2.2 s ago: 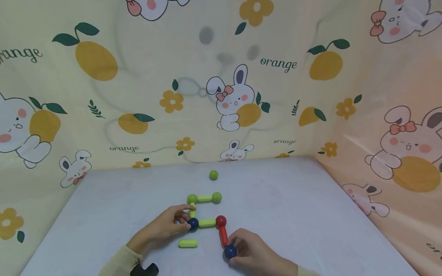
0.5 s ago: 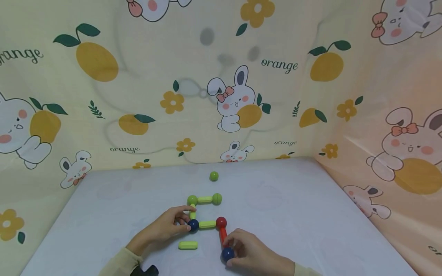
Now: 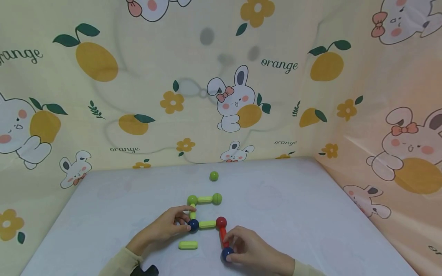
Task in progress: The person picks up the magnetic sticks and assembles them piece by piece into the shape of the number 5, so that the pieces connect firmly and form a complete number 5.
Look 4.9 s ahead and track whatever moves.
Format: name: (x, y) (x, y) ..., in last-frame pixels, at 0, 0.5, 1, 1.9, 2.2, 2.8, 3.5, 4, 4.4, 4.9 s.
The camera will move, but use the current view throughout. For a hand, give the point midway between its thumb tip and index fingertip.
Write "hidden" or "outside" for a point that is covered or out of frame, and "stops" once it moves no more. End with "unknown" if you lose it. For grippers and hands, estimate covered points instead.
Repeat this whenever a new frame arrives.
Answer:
left hand: (198, 218) (198, 218) (198, 218) (198, 218) (198, 218) (197, 218) (198, 218) (192, 227) (191, 242) (191, 246)
right hand: (228, 249) (229, 245) (228, 233) (221, 207) (222, 213) (224, 220) stops

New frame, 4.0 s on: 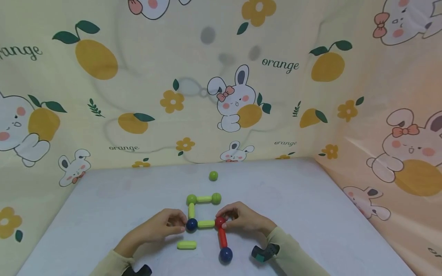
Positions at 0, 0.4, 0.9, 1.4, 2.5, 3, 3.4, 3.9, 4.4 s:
lime green magnetic stick: (186, 245) (188, 245) (188, 246) (196, 246) (206, 251) (210, 254) stops
left hand: (191, 226) (190, 242) (190, 246) (199, 246) (211, 252) (213, 254) (212, 254) (211, 254) (210, 246)

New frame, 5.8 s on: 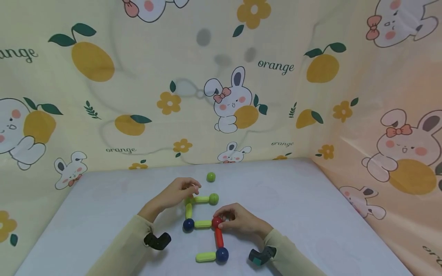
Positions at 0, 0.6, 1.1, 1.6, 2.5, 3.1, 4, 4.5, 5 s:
green magnetic ball: (211, 177) (211, 177) (211, 177) (211, 180) (205, 178) (188, 191) (184, 217) (185, 236) (184, 245)
left hand: (204, 187) (210, 176) (218, 171) (220, 183) (212, 176) (195, 189) (191, 215) (193, 234) (192, 243)
right hand: (219, 221) (219, 221) (220, 221) (220, 222) (219, 221) (219, 219) (211, 232) (207, 253) (207, 256)

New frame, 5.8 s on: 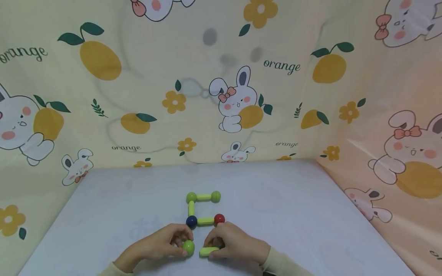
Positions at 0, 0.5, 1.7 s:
green magnetic ball: (188, 248) (193, 250) (193, 255)
right hand: (210, 252) (211, 251) (218, 224)

